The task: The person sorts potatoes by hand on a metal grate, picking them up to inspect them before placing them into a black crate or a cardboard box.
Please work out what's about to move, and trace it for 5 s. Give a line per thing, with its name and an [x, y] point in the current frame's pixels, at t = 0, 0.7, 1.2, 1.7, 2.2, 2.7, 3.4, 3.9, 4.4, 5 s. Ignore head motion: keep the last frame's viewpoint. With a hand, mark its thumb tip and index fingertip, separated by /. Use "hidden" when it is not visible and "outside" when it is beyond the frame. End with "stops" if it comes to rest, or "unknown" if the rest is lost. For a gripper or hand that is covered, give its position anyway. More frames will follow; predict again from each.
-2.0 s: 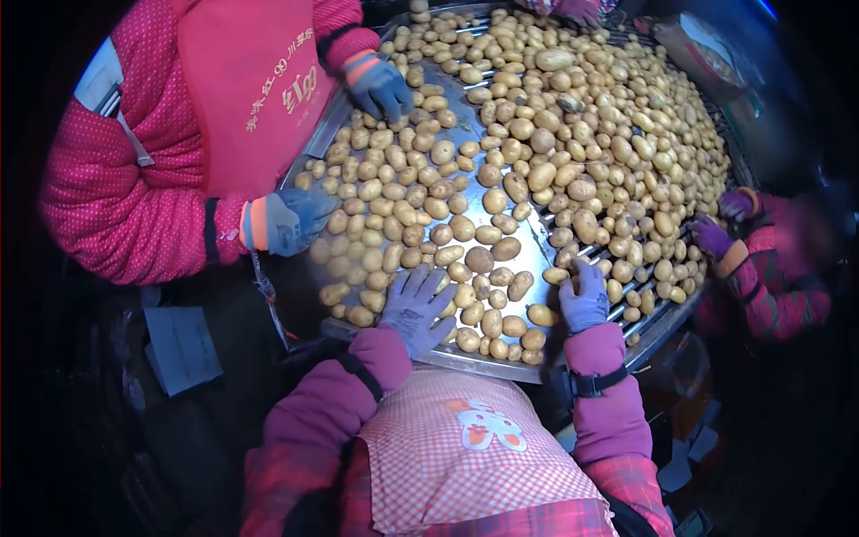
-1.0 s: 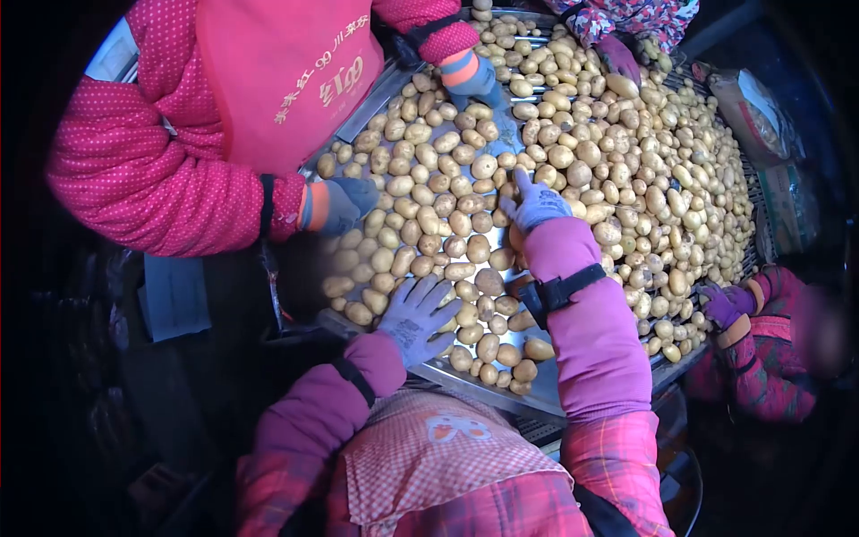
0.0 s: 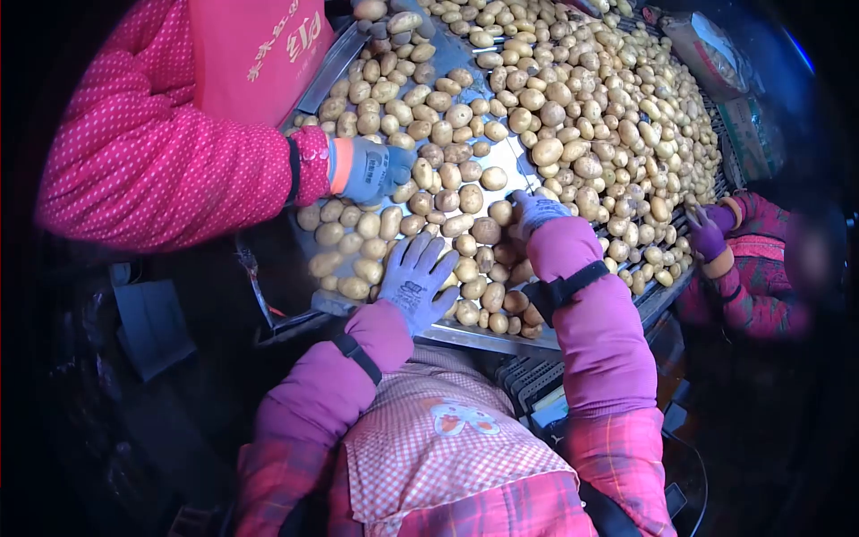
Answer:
handful of yellow potatoes: hidden [595, 326] [601, 336] [637, 435] hidden hidden hidden hidden hidden hidden
left hand: [453, 294]/[454, 258] [501, 245]/[494, 203] [583, 332]/[598, 302] [560, 352]/[578, 326] [567, 373]/[586, 348] [430, 331]/[431, 288] [436, 291]/[444, 252] [437, 314]/[438, 277] [432, 285]/[416, 243] [431, 287]/[422, 242]
right hand: [513, 227]/[514, 201] [614, 316]/[596, 300] [622, 323]/[604, 307] [647, 439]/[641, 428] [645, 399]/[645, 392] [525, 332]/[527, 307] [533, 297]/[552, 265] [500, 259]/[521, 233] [526, 169]/[533, 137] [572, 207]/[583, 190]

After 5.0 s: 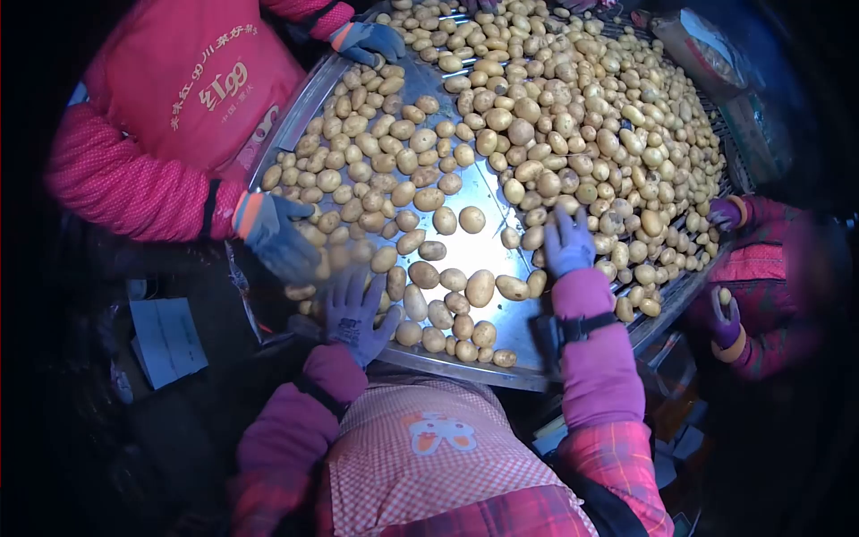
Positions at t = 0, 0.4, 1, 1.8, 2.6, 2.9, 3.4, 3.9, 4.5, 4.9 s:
oval yellow potato: hidden [481, 290] [477, 287] [447, 288] [451, 294] hidden hidden hidden hidden hidden
handful of yellow potatoes: hidden hidden hidden [559, 272] [544, 331] [570, 362] [606, 374] [621, 387] hidden hidden
handful of large potatoes: hidden hidden hidden hidden hidden hidden hidden [602, 349] [591, 355] [577, 357]
left hand: [394, 316]/[382, 273] [417, 315]/[409, 275] [483, 306]/[477, 273] [438, 288]/[451, 265] [470, 295]/[474, 267] [514, 286]/[517, 240] [563, 290]/[547, 278] [623, 367]/[616, 342] [594, 330]/[607, 356] [581, 372]/[589, 340]
right hand: [544, 229]/[556, 210] [572, 287]/[589, 270] [559, 222]/[578, 205] [560, 221]/[562, 212] [563, 322]/[543, 305] [598, 360]/[579, 333] [637, 372]/[608, 349] [643, 385]/[622, 366] [639, 455]/[643, 449] [581, 368]/[563, 340]

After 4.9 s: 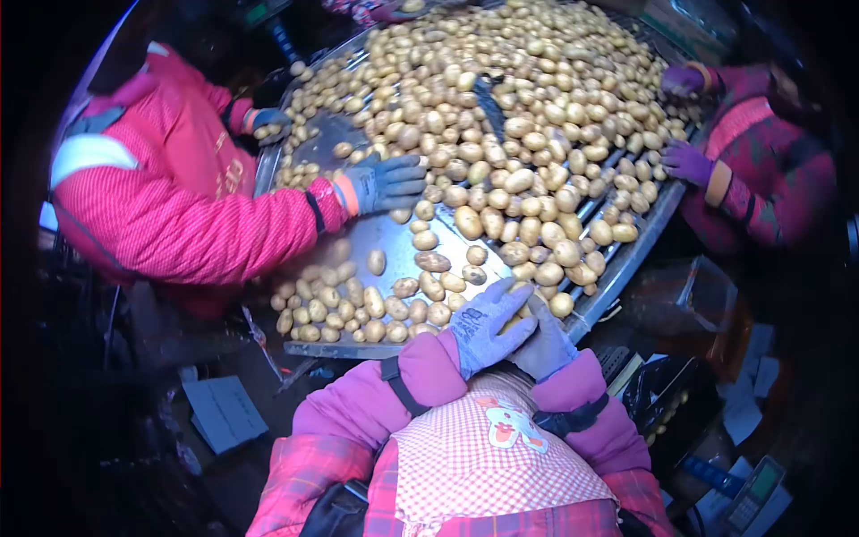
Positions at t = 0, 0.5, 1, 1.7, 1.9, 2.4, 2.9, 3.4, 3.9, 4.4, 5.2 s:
handful of large potatoes: [518, 303] [538, 313] [514, 291] [641, 368] [631, 400] [755, 360] hidden hidden hidden hidden hidden
left hand: [519, 316]/[516, 280] [483, 219]/[453, 207] [467, 263]/[485, 237] [542, 344]/[561, 314] [532, 362]/[552, 321] [528, 360]/[542, 322] [523, 369]/[531, 335] [394, 284]/[395, 255] [366, 337]/[368, 317] [351, 267]/[346, 255] [352, 318]/[340, 303]
right hand: [523, 312]/[512, 294] [571, 305]/[534, 294] [558, 285]/[506, 272] [672, 374]/[643, 349] [655, 402]/[636, 389] [743, 392]/[735, 375] [649, 326]/[656, 316] [557, 298]/[570, 288] [563, 296]/[572, 289] [565, 297]/[573, 290] [417, 318]/[430, 293]

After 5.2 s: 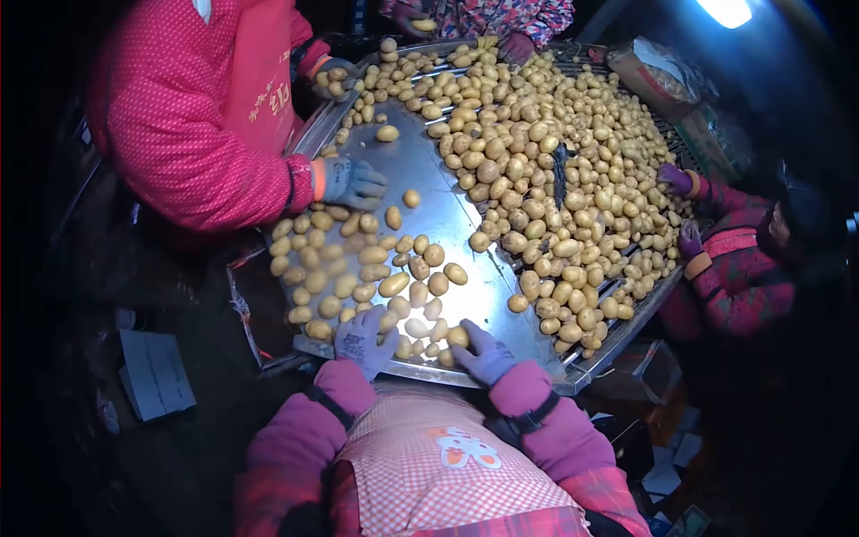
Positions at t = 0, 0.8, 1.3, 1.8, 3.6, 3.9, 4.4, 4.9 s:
yellow potato: hidden hidden hidden [482, 225] [672, 384] hidden hidden hidden
left hand: [393, 330]/[384, 312] [397, 333]/[383, 304] [394, 332]/[378, 304] [394, 326]/[374, 303] [389, 328]/[375, 300] [401, 331]/[391, 305] [425, 284]/[425, 260] [412, 249]/[405, 242]
right hand: [461, 346]/[470, 325] [479, 320]/[477, 293] [497, 242]/[486, 222] [485, 217]/[482, 207] [648, 401]/[649, 396] [651, 356]/[642, 348] [522, 338]/[505, 333] [545, 358]/[527, 356]

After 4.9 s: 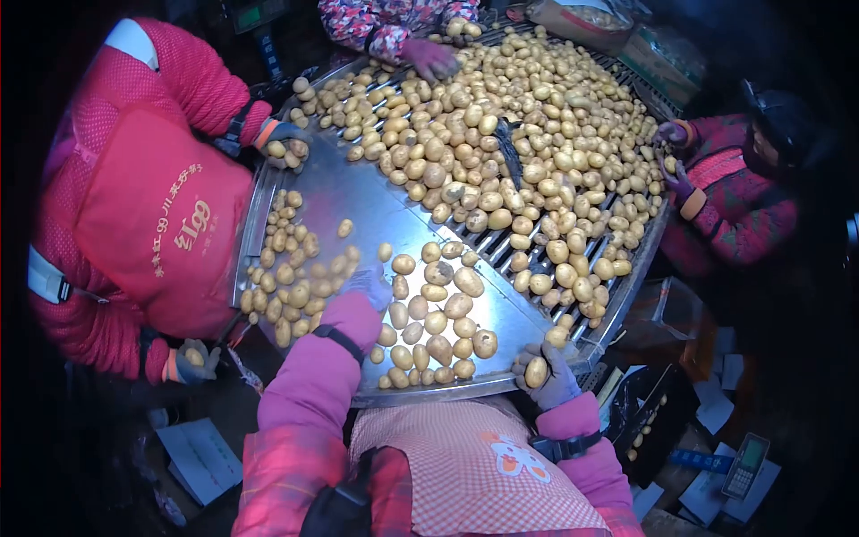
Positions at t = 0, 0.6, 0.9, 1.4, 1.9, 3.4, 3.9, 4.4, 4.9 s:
handful of oval potatoes: [536, 372] [541, 360] [556, 352] [551, 352] [558, 350] [499, 305] [568, 345] [655, 429] hidden
left hand: [384, 279]/[377, 273] [453, 288]/[459, 274] [520, 328]/[529, 314] [465, 257]/[467, 240] [453, 287]/[455, 252] [464, 305]/[455, 283] [599, 331]/[599, 326] [614, 366]/[614, 356] [523, 346]/[523, 336]
right hand: [545, 349]/[527, 351] [546, 346]/[536, 337] [570, 330]/[553, 327] [577, 326]/[555, 323] [574, 333]/[561, 319] [509, 296]/[492, 284] [607, 353]/[587, 335] [685, 431]/[678, 419] [651, 388]/[659, 382]

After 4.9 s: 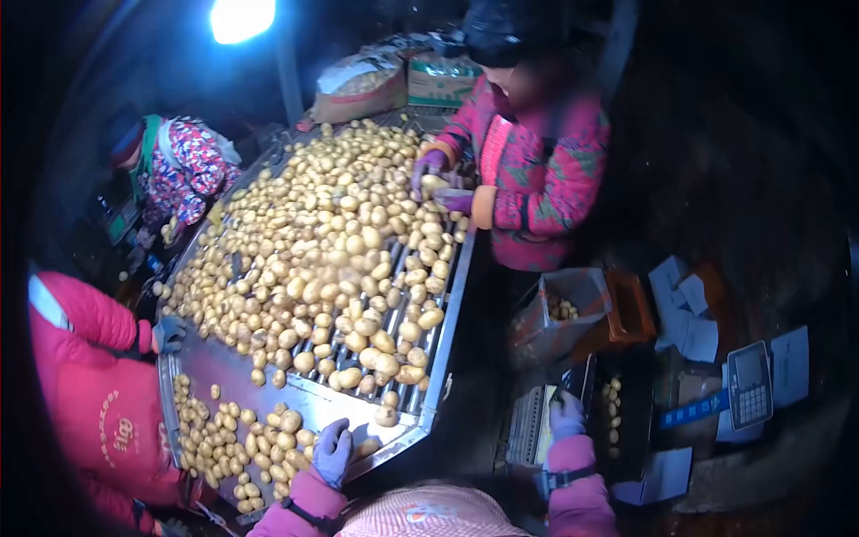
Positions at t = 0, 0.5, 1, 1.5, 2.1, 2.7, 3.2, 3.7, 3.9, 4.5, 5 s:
handful of round potatoes: hidden hidden hidden hidden [282, 415] [290, 415] [324, 446] [409, 450] [520, 441] hidden hidden
left hand: [345, 433]/[347, 424] [311, 506]/[306, 490] [276, 488]/[268, 475] [276, 484]/[271, 476] [273, 486]/[269, 479] [265, 452]/[250, 433] [285, 448]/[279, 445] [372, 453]/[376, 454] [381, 440]/[382, 431] [376, 474]/[367, 451] [267, 490]/[250, 473]
right hand: [552, 404]/[560, 393] [338, 474]/[333, 461] [344, 423]/[349, 404] [301, 438]/[314, 422] [288, 427]/[284, 408] [275, 412]/[285, 404] [324, 421]/[312, 432] [410, 442]/[397, 447] [536, 432]/[514, 425] [552, 391]/[559, 382] [355, 456]/[359, 440]

